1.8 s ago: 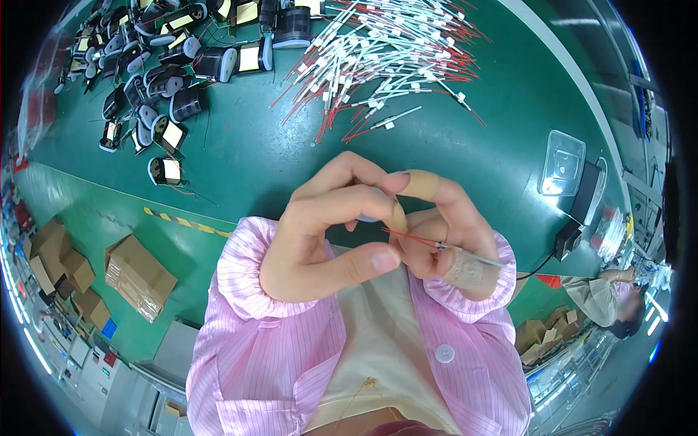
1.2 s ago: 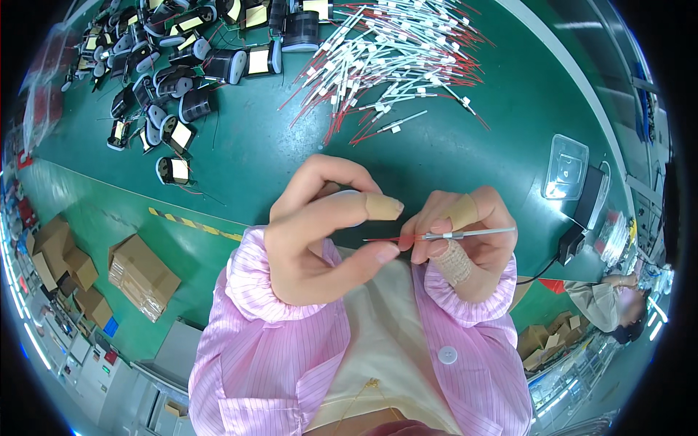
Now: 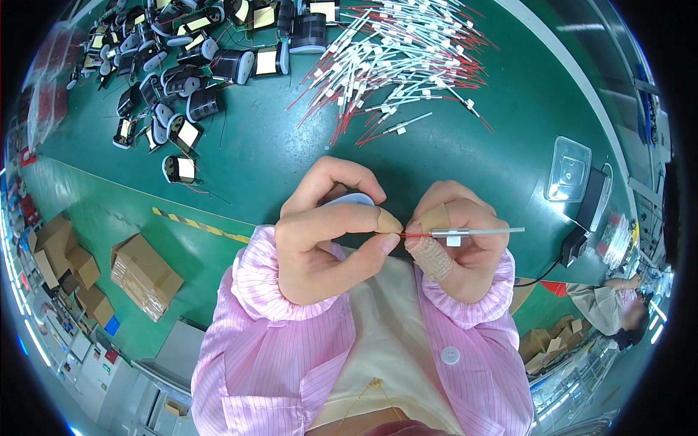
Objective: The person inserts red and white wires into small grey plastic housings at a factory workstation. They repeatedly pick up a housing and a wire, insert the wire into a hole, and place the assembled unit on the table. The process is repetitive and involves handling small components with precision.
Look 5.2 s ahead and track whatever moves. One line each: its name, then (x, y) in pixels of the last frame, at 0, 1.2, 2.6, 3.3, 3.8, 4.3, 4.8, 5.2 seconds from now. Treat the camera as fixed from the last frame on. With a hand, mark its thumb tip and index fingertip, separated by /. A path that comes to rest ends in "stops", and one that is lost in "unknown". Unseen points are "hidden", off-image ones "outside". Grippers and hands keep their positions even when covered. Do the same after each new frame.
black housing with grey cap: (349, 204) (385, 228) (393, 206) (371, 205) (364, 209) (355, 225) (343, 249) (333, 241)
red and white wire: (454, 233) (465, 259) (454, 266) (437, 261) (434, 222) (397, 217) (396, 218) (390, 205)
left hand: (382, 245)/(386, 227) (401, 246)/(382, 204) (401, 232)/(386, 205) (405, 233)/(391, 200) (391, 239)/(405, 183) (374, 242)/(377, 194) (368, 232)/(377, 193) (372, 219)/(379, 182)
right hand: (402, 248)/(411, 236) (409, 246)/(422, 238) (410, 232)/(425, 231) (396, 230)/(412, 217) (408, 221)/(412, 204) (398, 230)/(416, 216) (401, 224)/(411, 214) (391, 218)/(400, 208)

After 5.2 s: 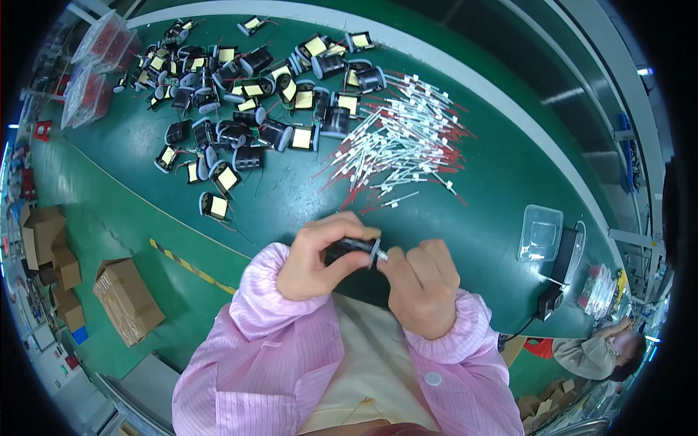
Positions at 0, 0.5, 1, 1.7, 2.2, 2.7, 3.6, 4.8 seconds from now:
black housing with grey cap: (356, 251) (354, 250) (503, 137) (553, 90) stops
red and white wire: (383, 256) (394, 247) (512, 165) hidden hidden hidden hidden hidden
black housing with grey cap: (215, 206) (215, 206) (215, 206) (205, 212) (351, 123) (372, 163) (382, 181) (385, 186)
red and white wire: (393, 202) (393, 202) (393, 202) (390, 201) (417, 197) (410, 200) (435, 211) (474, 203)
left hand: (369, 266)/(376, 239) (376, 257)/(385, 231) (232, 196)/(224, 185) (206, 212)/(199, 200) (370, 159)/(388, 139) (387, 204)/(382, 196) (389, 220)/(395, 219) (390, 206)/(413, 172)
right hand: (382, 267)/(390, 258) (399, 250)/(402, 245) (520, 150)/(502, 147) (407, 203)/(407, 200) (422, 206)/(428, 198) (418, 204)/(421, 200) (431, 217)/(433, 204) (443, 201)/(443, 197)

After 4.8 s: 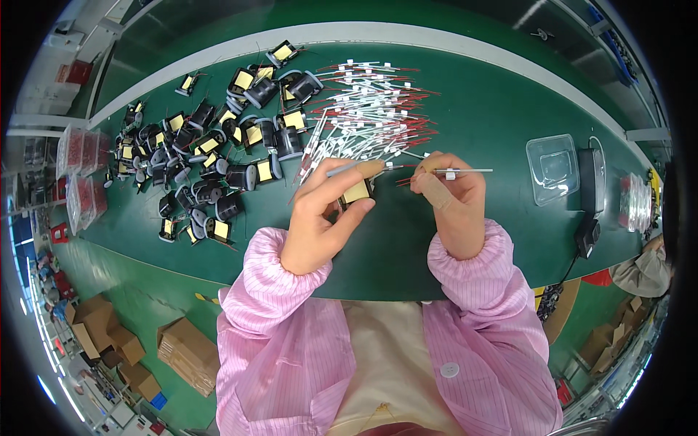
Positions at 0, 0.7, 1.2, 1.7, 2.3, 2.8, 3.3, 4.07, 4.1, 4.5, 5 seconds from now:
black housing with grey cap: (353, 187) (376, 204) (377, 205) (380, 209) (383, 209) (383, 210) (371, 203) (361, 213) (360, 212) (362, 207) (365, 200)
red and white wire: (449, 171) (442, 196) (438, 213) (436, 225) (436, 222) (430, 226) (417, 214) (386, 204) (385, 203) (391, 203) (392, 197)
left hand: (366, 205)/(373, 164) (380, 215)/(377, 182) (381, 217)/(379, 187) (386, 220)/(384, 191) (388, 220)/(389, 192) (389, 222)/(390, 194) (378, 211)/(379, 177) (382, 245)/(380, 193) (382, 246)/(380, 194) (357, 215)/(365, 192) (369, 212)/(370, 193)
right hand: (417, 180)/(416, 176) (406, 197)/(409, 193) (400, 209)/(408, 204) (397, 214)/(409, 207) (398, 212)/(410, 205) (399, 215)/(409, 209) (397, 217)/(405, 200) (396, 208)/(398, 206) (395, 208)/(398, 206) (396, 209)/(398, 207) (390, 207)/(402, 211)

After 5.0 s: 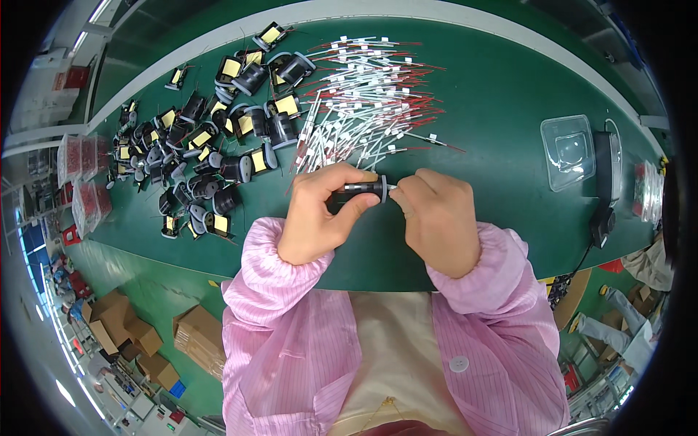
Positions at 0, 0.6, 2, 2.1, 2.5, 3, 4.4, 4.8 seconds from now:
black housing with grey cap: (362, 191) (428, 55) hidden hidden hidden (538, 23) stops
red and white wire: (392, 189) (455, 91) hidden hidden hidden hidden hidden hidden
black housing with grey cap: (262, 159) hidden (351, 210) (349, 209) (350, 213) (342, 212) (378, 191) (380, 192)
red and white wire: hidden hidden (403, 188) (402, 190) (409, 188) (422, 179) (448, 186) (450, 192)
left hand: (371, 201)/(371, 180) (286, 144)/(279, 133) (386, 213)/(386, 201) (383, 210)/(383, 202) (384, 216)/(387, 207) (376, 210)/(378, 202) (386, 197)/(378, 174) (386, 201)/(380, 176)
right hand: (393, 196)/(406, 199) (466, 130)/(442, 118) (403, 192)/(401, 187) (399, 195)/(399, 187) (406, 190)/(405, 186) (391, 205)/(392, 193) (411, 189)/(413, 184) (413, 192)/(416, 187)

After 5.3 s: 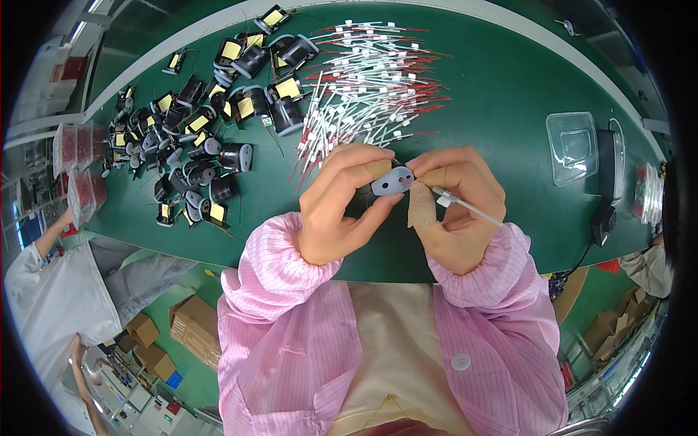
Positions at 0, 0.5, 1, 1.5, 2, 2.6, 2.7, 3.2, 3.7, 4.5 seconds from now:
black housing with grey cap: (389, 182) (390, 185) (390, 184) (390, 185) (390, 185) (379, 194) (378, 192) (371, 185) (369, 181) (373, 179)
red and white wire: (450, 198) (448, 204) (449, 202) (450, 201) (448, 200) (431, 195) (431, 186) (403, 174) stops
left hand: (391, 192)/(389, 167) (392, 194)/(390, 169) (392, 194)/(389, 167) (393, 194)/(391, 169) (393, 194)/(392, 170) (392, 198)/(378, 175) (391, 199)/(374, 174) (383, 204)/(384, 158) (377, 201)/(381, 157) (378, 191)/(381, 158)
right hand: (414, 185)/(425, 183) (411, 190)/(424, 184) (414, 190)/(424, 184) (413, 189)/(424, 183) (414, 189)/(425, 182) (406, 192)/(408, 178) (408, 194)/(408, 173) (411, 181)/(405, 171) (407, 186)/(408, 182) (412, 180)/(418, 188)

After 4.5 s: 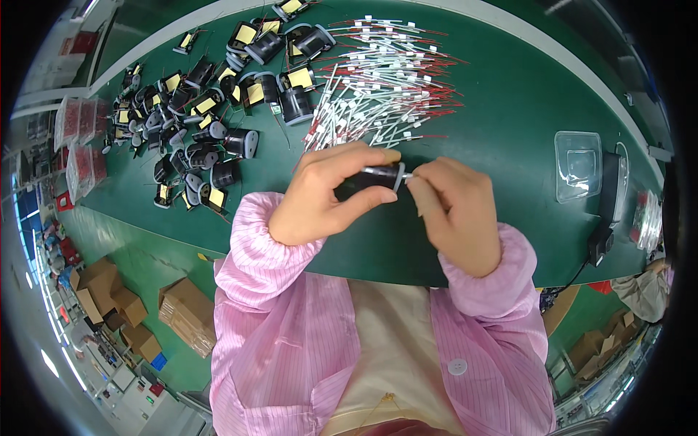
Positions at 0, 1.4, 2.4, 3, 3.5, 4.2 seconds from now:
black housing with grey cap: (380, 178) (533, 37) stops
red and white wire: (408, 175) (511, 35) stops
black housing with grey cap: (297, 106) (302, 127) (347, 192) (341, 187) (347, 194) (377, 186)
red and white wire: hidden (407, 152) (408, 194) (416, 186) (435, 180) (454, 196)
left hand: (384, 190)/(390, 157) (314, 132)/(295, 98) (380, 215)/(379, 210) (372, 196)/(379, 198) (377, 191)/(385, 188) (397, 202)/(380, 122)
right hand: (418, 183)/(424, 191) (408, 168)/(409, 154) (409, 197)/(397, 187) (416, 189)/(403, 175) (394, 195)/(395, 189) (409, 193)/(414, 185)

